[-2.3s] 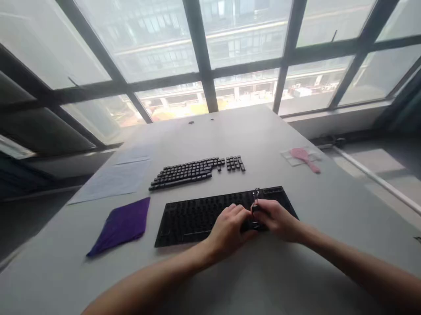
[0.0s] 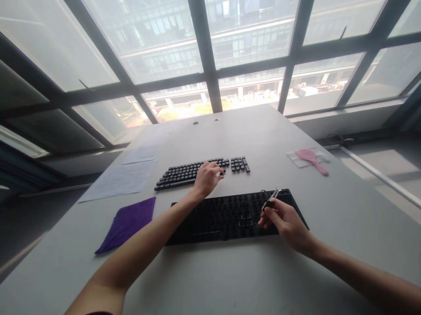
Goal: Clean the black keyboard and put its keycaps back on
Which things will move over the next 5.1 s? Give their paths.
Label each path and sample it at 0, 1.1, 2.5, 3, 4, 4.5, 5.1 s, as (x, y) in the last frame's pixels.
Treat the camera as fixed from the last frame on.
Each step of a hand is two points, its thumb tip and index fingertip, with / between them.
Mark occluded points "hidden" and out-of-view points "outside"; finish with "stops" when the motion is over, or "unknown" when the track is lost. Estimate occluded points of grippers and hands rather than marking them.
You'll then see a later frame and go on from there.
wire keycap puller: (270, 204) (270, 205) (276, 205) (278, 200) (280, 198) (275, 205) (279, 218)
small black keycap: hidden hidden (266, 219) (253, 199) (224, 172) stops
left hand: (222, 176)/(223, 175) (262, 229)/(261, 216) (264, 223)/(266, 211) (252, 201)/(253, 198) (224, 174)/(224, 171) (274, 239)/(268, 226) (275, 239)/(271, 224)
right hand: (264, 208)/(264, 210) (267, 209)/(268, 216) (271, 210)/(270, 212) (272, 203)/(274, 210) (275, 200)/(276, 207) (273, 207)/(278, 216) (277, 222)/(277, 230)

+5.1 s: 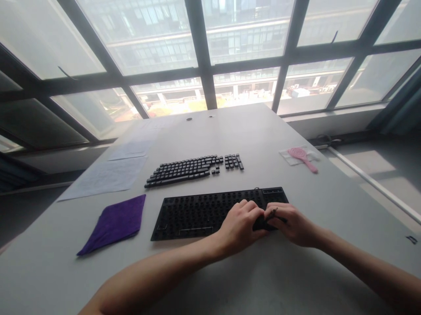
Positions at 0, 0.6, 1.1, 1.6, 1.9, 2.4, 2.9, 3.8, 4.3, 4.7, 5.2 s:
wire keycap puller: (272, 214) (277, 212) (277, 211) (277, 209) (278, 211) (280, 202) (283, 198) (286, 195) (287, 195) (299, 186) (298, 196)
small black keycap: hidden hidden hidden hidden hidden (268, 216) (264, 206) (224, 168) stops
left hand: (268, 234)/(264, 220) (268, 229)/(269, 226) (264, 224)/(270, 213) (262, 225)/(268, 211) (265, 227)/(269, 212) (268, 225)/(271, 213) (261, 210)/(265, 204) (223, 172)/(223, 169) (223, 172)/(222, 170) (228, 168)/(227, 162) (282, 235)/(278, 219)
right hand: (269, 218)/(270, 225) (272, 215)/(271, 222) (273, 214)/(270, 218) (275, 213)/(271, 217) (275, 213)/(271, 219) (275, 206)/(273, 209) (279, 199)/(277, 207) (281, 198)/(278, 206) (283, 198)/(279, 205) (295, 189)/(290, 196) (294, 200)/(292, 207)

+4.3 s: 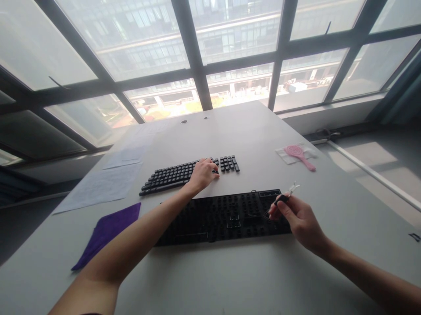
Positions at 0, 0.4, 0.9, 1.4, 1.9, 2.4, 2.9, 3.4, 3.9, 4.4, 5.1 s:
wire keycap puller: (282, 199) (294, 188) (294, 199) (295, 195) (289, 197) (288, 197) (288, 198) (289, 198) (291, 205) (296, 216) (293, 214)
wide black keycap: hidden hidden hidden hidden (280, 228) (266, 199) (225, 171) stops
left hand: (218, 176)/(217, 173) (222, 171)/(221, 166) (279, 240)/(274, 223) (282, 239)/(277, 226) (282, 234)/(281, 228) (268, 203)/(268, 199) (226, 174)/(225, 172) (226, 174)/(225, 174) (277, 226)/(273, 219) (292, 247)/(279, 224) (292, 239)/(288, 230)
right hand: (278, 202)/(275, 209) (289, 192)/(286, 199) (289, 203)/(288, 210) (290, 197)/(292, 208) (284, 199)/(289, 211) (284, 199)/(287, 211) (284, 200)/(287, 211) (286, 200)/(287, 211) (287, 209)/(288, 217) (292, 223)/(290, 226) (291, 219)/(292, 226)

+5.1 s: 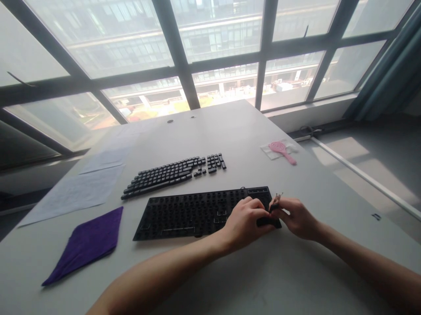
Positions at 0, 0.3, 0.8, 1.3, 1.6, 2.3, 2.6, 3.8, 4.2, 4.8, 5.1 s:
black keyboard: (209, 214) (209, 214) (209, 214) (209, 214) (209, 214) (209, 214) (209, 214) (209, 214) (209, 214) (213, 216) (196, 217)
wire keycap puller: (275, 206) (277, 216) (278, 215) (277, 208) (275, 203) (278, 203) (278, 195) (280, 195) (279, 194) (275, 190) (254, 186)
small black keycap: hidden hidden hidden hidden hidden hidden (269, 212) (221, 170) (220, 168) (219, 172) (219, 172)
left hand: (275, 229)/(271, 222) (276, 235)/(271, 222) (275, 233)/(271, 221) (273, 229)/(271, 221) (272, 226)/(272, 218) (271, 220)/(269, 212) (270, 217)/(273, 213) (221, 171)/(220, 171) (220, 168)/(219, 167) (151, 214)/(149, 205) (131, 226)/(132, 216)
right hand: (273, 211)/(274, 217) (275, 219)/(274, 225) (276, 218)/(273, 224) (273, 212)/(274, 218) (273, 206)/(274, 213) (274, 208)/(272, 211) (274, 199)/(275, 206) (275, 198)/(276, 207) (275, 198)/(275, 206) (269, 192)/(264, 192) (248, 187)/(247, 188)

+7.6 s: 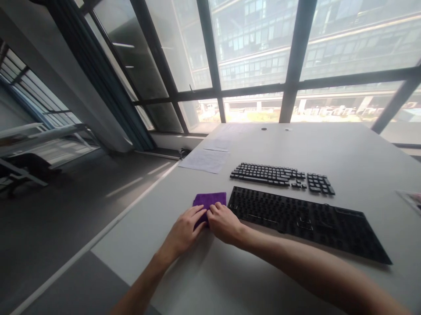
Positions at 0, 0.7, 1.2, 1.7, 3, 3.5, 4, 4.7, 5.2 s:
purple cloth: (209, 207) (223, 205) (239, 202) (238, 200) (232, 217) (235, 207) (236, 204) (241, 211) (244, 211)
left hand: (205, 222)/(209, 210) (223, 198)/(224, 192) (236, 216)/(242, 201) (239, 218)/(245, 196) (234, 206)/(235, 208) (228, 230)/(231, 189) stops
right hand: (210, 221)/(210, 217) (232, 195)/(227, 195) (247, 211)/(238, 201) (237, 212)/(239, 193) (239, 218)/(237, 218) (238, 213)/(232, 208) (240, 209)/(235, 206) (235, 220)/(231, 224) (235, 216)/(233, 222)

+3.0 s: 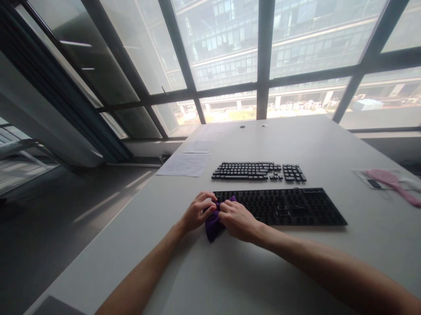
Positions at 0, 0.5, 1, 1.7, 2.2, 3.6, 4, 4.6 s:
purple cloth: (218, 220) (219, 209) (218, 206) (224, 212) (226, 211) (227, 206) (230, 205) (228, 199)
left hand: (215, 208)/(217, 210) (212, 234)/(213, 191) (214, 233)/(213, 190) stops
right hand: (222, 220)/(220, 220) (221, 215)/(214, 211) (221, 210)/(216, 209) (217, 223)/(214, 227) (217, 218)/(216, 225) (219, 214)/(216, 216) (223, 208)/(218, 208) (227, 202)/(219, 201)

